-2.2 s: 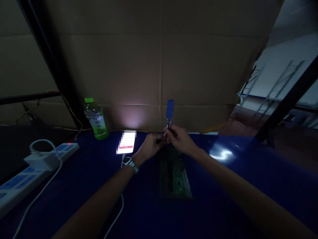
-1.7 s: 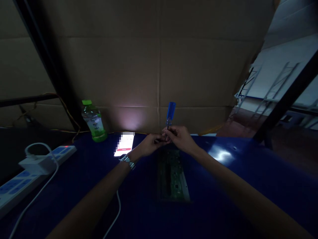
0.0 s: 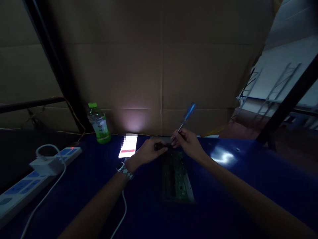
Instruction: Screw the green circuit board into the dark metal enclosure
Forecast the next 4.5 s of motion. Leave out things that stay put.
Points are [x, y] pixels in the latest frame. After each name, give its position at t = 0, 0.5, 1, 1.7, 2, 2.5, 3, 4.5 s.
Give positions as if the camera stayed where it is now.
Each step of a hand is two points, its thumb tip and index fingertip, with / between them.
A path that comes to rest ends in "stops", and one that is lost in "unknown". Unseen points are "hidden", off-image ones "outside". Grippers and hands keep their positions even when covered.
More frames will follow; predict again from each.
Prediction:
blue-handled screwdriver: [183, 122] [196, 137] [195, 138] [193, 140] [192, 140] [191, 141] [191, 141] [177, 123]
left hand: [167, 149]/[169, 148] [167, 155]/[167, 155] [162, 151]/[166, 150] [160, 148]/[162, 147] [158, 146]/[161, 146] [154, 151]/[157, 151] [154, 154]/[156, 152] [170, 147]/[175, 148]
right hand: [174, 133]/[174, 136] [186, 137]/[186, 141] [186, 138]/[186, 141] [184, 141]/[185, 143] [184, 141]/[185, 144] [183, 142]/[184, 144] [183, 142]/[184, 144] [169, 132]/[169, 134]

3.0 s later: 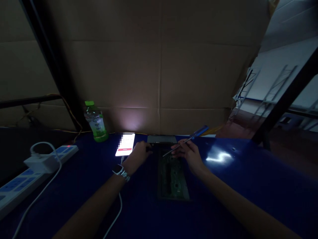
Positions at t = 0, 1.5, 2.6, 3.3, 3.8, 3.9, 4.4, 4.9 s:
blue-handled screwdriver: [187, 140] [174, 122] [173, 123] stops
left hand: [151, 152]/[153, 151] [167, 146]/[172, 146] [167, 147]/[169, 147] [167, 147]/[170, 147] [169, 143]/[170, 146] [170, 143]/[169, 146] [170, 144]/[170, 145] [170, 144]/[169, 147]
right hand: [180, 141]/[180, 143] [166, 131]/[166, 133] [168, 128]/[172, 131] [171, 125]/[171, 130] [167, 130]/[170, 134] stops

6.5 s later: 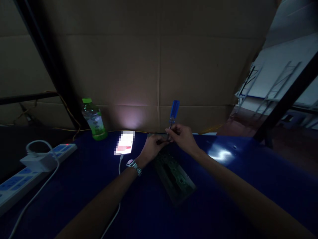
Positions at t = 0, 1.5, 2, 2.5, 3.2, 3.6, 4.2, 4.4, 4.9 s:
blue-handled screwdriver: [172, 119] [171, 119] [190, 132] [192, 136] [191, 141] [193, 142] [193, 142] [192, 142] [189, 142]
left hand: [168, 142]/[169, 144] [166, 145]/[169, 142] [162, 156]/[165, 150] [160, 154]/[161, 155] [160, 145]/[161, 144] [161, 143]/[160, 146] [156, 137]/[155, 142] [150, 142]/[151, 144] [147, 146]/[150, 148]
right hand: [166, 130]/[168, 132] [166, 133]/[167, 137] [180, 137]/[180, 139] [180, 139]/[181, 141] [181, 140]/[182, 141] [181, 140]/[182, 141] [183, 138]/[183, 141] [181, 139]/[182, 142] [179, 140]/[180, 143]

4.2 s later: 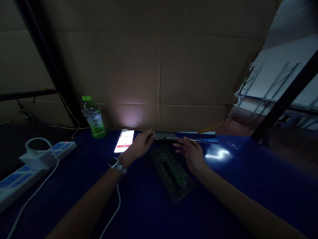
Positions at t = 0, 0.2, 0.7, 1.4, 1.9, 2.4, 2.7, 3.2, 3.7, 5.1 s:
blue-handled screwdriver: [193, 140] [191, 140] [189, 141] [190, 139] [193, 137] [198, 132] [196, 131] [188, 123] [172, 118] [172, 119]
left hand: [156, 136]/[155, 141] [150, 140]/[151, 143] [147, 145]/[149, 147] [149, 147]/[152, 149] [170, 177]/[172, 167] [175, 173]/[166, 171] [175, 163]/[167, 169] [164, 148]/[168, 150] [166, 143]/[172, 143] [159, 148]/[165, 149]
right hand: [183, 136]/[182, 139] [180, 137]/[182, 141] [178, 139]/[180, 142] [179, 138]/[180, 141] [182, 137]/[183, 138] [187, 133]/[189, 135] [185, 133]/[187, 136] [176, 132]/[177, 133] [165, 127]/[165, 132] [167, 123]/[170, 126]

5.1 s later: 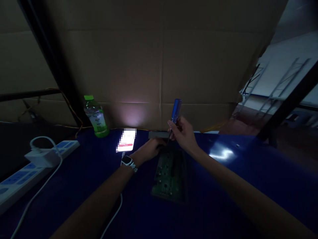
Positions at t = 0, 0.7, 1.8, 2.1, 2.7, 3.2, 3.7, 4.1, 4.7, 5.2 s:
blue-handled screwdriver: [174, 118] [172, 119] [172, 118] [171, 118] [171, 118] [172, 118] [170, 117] [169, 118] [193, 130] [193, 137]
left hand: [161, 147]/[167, 148] [168, 143]/[171, 145] [168, 143]/[168, 144] [167, 142]/[169, 144] [167, 142]/[168, 144] [168, 142]/[168, 144] [168, 143]/[169, 144] [167, 143]/[168, 145] [160, 151]/[161, 148] [161, 154]/[163, 155]
right hand: [169, 122]/[172, 125] [166, 126]/[169, 128] [165, 129]/[168, 133] [165, 130]/[164, 130] [164, 130]/[167, 132] [165, 130]/[168, 134] [165, 131]/[167, 134] [164, 134]/[165, 135] [180, 136]/[181, 137] [181, 140]/[183, 141]

